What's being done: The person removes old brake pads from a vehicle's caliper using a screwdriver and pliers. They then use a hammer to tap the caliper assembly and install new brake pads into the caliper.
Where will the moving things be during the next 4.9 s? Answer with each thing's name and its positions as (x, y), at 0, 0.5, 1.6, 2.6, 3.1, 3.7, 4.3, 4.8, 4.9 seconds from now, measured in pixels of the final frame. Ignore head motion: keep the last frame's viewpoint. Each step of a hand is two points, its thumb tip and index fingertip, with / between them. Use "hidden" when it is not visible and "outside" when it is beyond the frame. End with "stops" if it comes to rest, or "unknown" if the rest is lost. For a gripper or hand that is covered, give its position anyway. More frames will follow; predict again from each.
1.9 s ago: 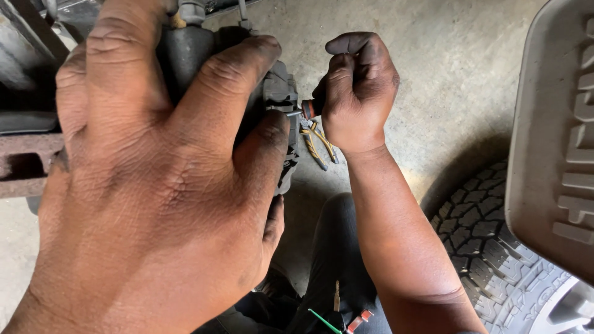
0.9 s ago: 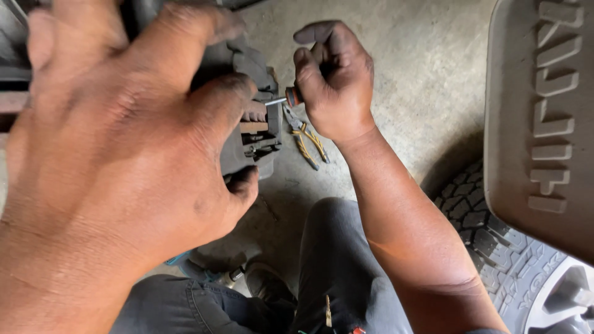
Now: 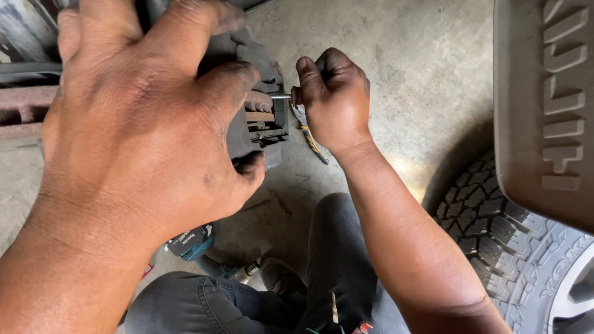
stubby red and black screwdriver: (295, 96) (298, 99) (294, 87) (293, 95) (284, 86) hidden hidden (267, 79) (267, 80)
left hand: (248, 157)/(230, 90) (249, 157)/(228, 97) (248, 156)/(231, 97) (255, 163)/(232, 95) (245, 148)/(227, 100) (263, 159)/(236, 79) (261, 159)/(237, 67) (263, 157)/(237, 67) (264, 153)/(237, 66)
right hand: (302, 63)/(322, 88) (313, 68)/(327, 95) (290, 53)/(315, 68) (305, 63)/(317, 90) (282, 45)/(303, 69) (261, 57)/(298, 90) (268, 99)/(286, 96) (275, 105)/(290, 95) (274, 104)/(290, 97)

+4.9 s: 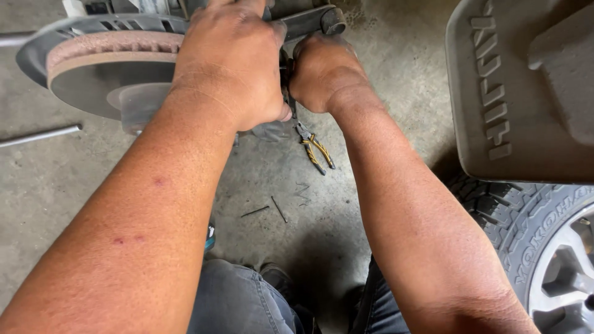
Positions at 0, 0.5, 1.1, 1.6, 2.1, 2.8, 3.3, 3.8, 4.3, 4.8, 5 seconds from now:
stubby red and black screwdriver: (289, 67) (288, 63) (311, 84) (307, 89) (301, 82) (317, 82) (306, 90) (299, 83) (299, 89) (351, 127) (372, 109)
left hand: (284, 112)/(273, 49) (286, 113)/(274, 50) (286, 114)/(270, 44) (286, 115)/(269, 45) (287, 117)/(270, 42) (287, 119)/(274, 38) (288, 116)/(278, 58) (290, 116)/(285, 56) (290, 115)/(282, 46) (271, 103)/(265, 44) (287, 104)/(285, 34)
right hand: (292, 84)/(303, 82) (293, 82)/(303, 80) (321, 90)/(326, 97) (315, 94)/(317, 94) (295, 81)/(290, 76) (311, 90)/(313, 86) (310, 91)/(310, 96) (309, 101)/(307, 98) (301, 97)/(304, 95) (344, 137)/(351, 144) (372, 126)/(366, 119)

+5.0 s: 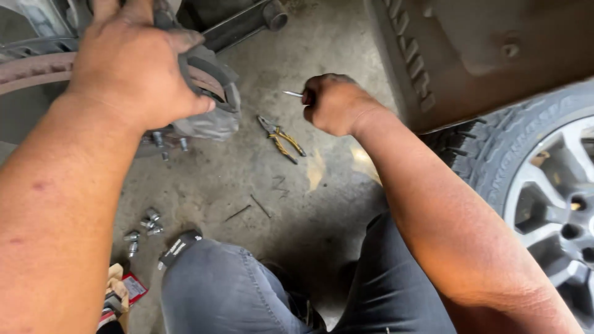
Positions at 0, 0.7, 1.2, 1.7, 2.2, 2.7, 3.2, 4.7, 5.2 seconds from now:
stubby red and black screwdriver: (305, 96) (237, 86) (242, 55) (245, 52) (277, 63) (283, 75) (288, 171) (226, 188) (226, 188)
dark worn brake pad: hidden (208, 67) (199, 62) (209, 54) (249, 64) (259, 81) (284, 182) (261, 162) (261, 162)
left hand: (210, 108)/(193, 42) (210, 110)/(191, 54) (208, 112)/(190, 47) (207, 115)/(180, 33) (208, 117)/(176, 42) (207, 116)/(173, 52) (199, 103)/(173, 62) (178, 66)/(176, 62) (181, 70)/(181, 55)
right hand: (307, 113)/(304, 106) (236, 85)/(228, 73) (229, 66)/(219, 54) (226, 59)/(221, 47) (264, 68)/(266, 62) (271, 86)/(276, 83) (284, 176)/(288, 173) (207, 103)/(209, 97) (230, 102)/(230, 91)

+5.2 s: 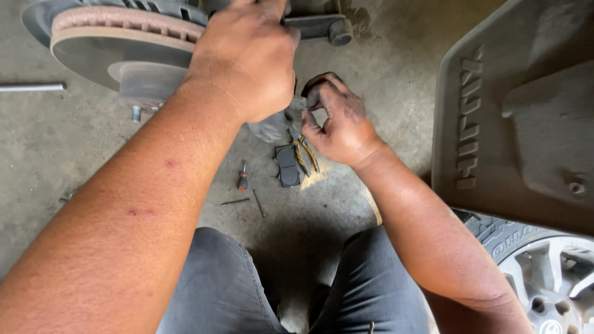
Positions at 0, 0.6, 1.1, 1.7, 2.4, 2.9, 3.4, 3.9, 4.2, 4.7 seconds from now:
yellow-handled pliers: (303, 150) (303, 150) (303, 150) (303, 150) (302, 158) (343, 97) (347, 96) (331, 86) (333, 84) (336, 89)
grey brake pad with two round marks: (299, 109) (315, 174) (287, 207) (279, 206) (287, 208) stops
left hand: (281, 71)/(284, 56) (276, 74)/(282, 68) (279, 75)/(284, 76) (286, 74)/(291, 75) (285, 78)/(287, 78) (283, 82)/(275, 73) (280, 83)/(273, 71) (288, 76)/(277, 64) stops
right hand: (308, 114)/(314, 106) (318, 180)/(323, 174) (295, 207)/(291, 203) (276, 190)/(280, 191) (313, 175)/(318, 151) (356, 114)/(359, 133) (363, 111)/(365, 105) (332, 100)/(335, 104) (330, 96)/(353, 114) (330, 94)/(348, 115)

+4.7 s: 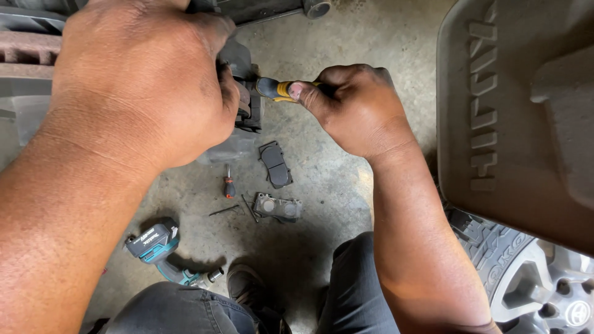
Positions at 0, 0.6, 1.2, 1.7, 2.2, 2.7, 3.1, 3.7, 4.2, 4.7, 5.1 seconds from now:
yellow-handled pliers: (281, 90) (296, 88) (294, 109) (335, 113) (360, 161) (367, 124) (343, 129) (345, 137) (356, 139) (369, 141) (356, 111)
left hand: (222, 76)/(206, 55) (224, 70)/(205, 48) (228, 72)/(210, 43) (235, 92)/(211, 40) (244, 95)/(211, 45) (239, 94)/(212, 39) (243, 95)/(212, 38) (243, 94)/(214, 36) (243, 94)/(216, 41) (240, 97)/(214, 39) (214, 69)/outside
right hand: (291, 86)/(319, 109) (310, 108)/(321, 94) (308, 108)/(312, 100) (309, 110)/(312, 100) (324, 115)/(317, 119) (310, 106)/(317, 107) (300, 108)/(312, 106) (309, 106)/(314, 104) (318, 106)/(313, 106) (315, 105)/(316, 107) (300, 102)/(314, 94)

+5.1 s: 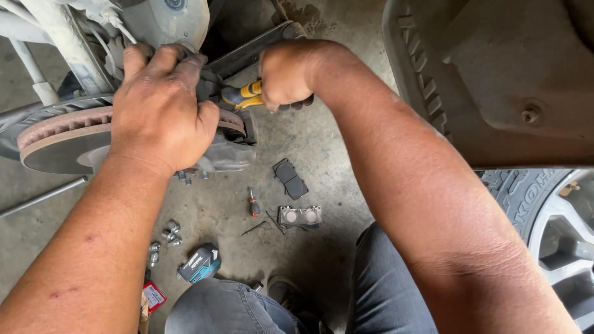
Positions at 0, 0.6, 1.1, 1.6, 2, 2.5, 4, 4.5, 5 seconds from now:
yellow-handled pliers: (248, 94) (243, 96) (245, 94) (250, 97) (293, 100) (259, 122) (277, 108) (278, 112) (276, 98)
left hand: (205, 103)/(200, 57) (228, 123)/(209, 82) (232, 124)/(208, 85) (213, 102)/(207, 92) (215, 102)/(206, 96) (218, 105)/(208, 92) (218, 124)/(218, 97) (219, 126)/(225, 114) (216, 112)/(223, 104)
right hand: (270, 110)/(281, 103) (282, 100)/(281, 103) (280, 104)/(287, 105) (265, 105)/(282, 108) (305, 123)/(326, 114) (274, 139)/(293, 126) (317, 63)/(314, 52) (317, 64)/(313, 55) (305, 51)/(305, 44)

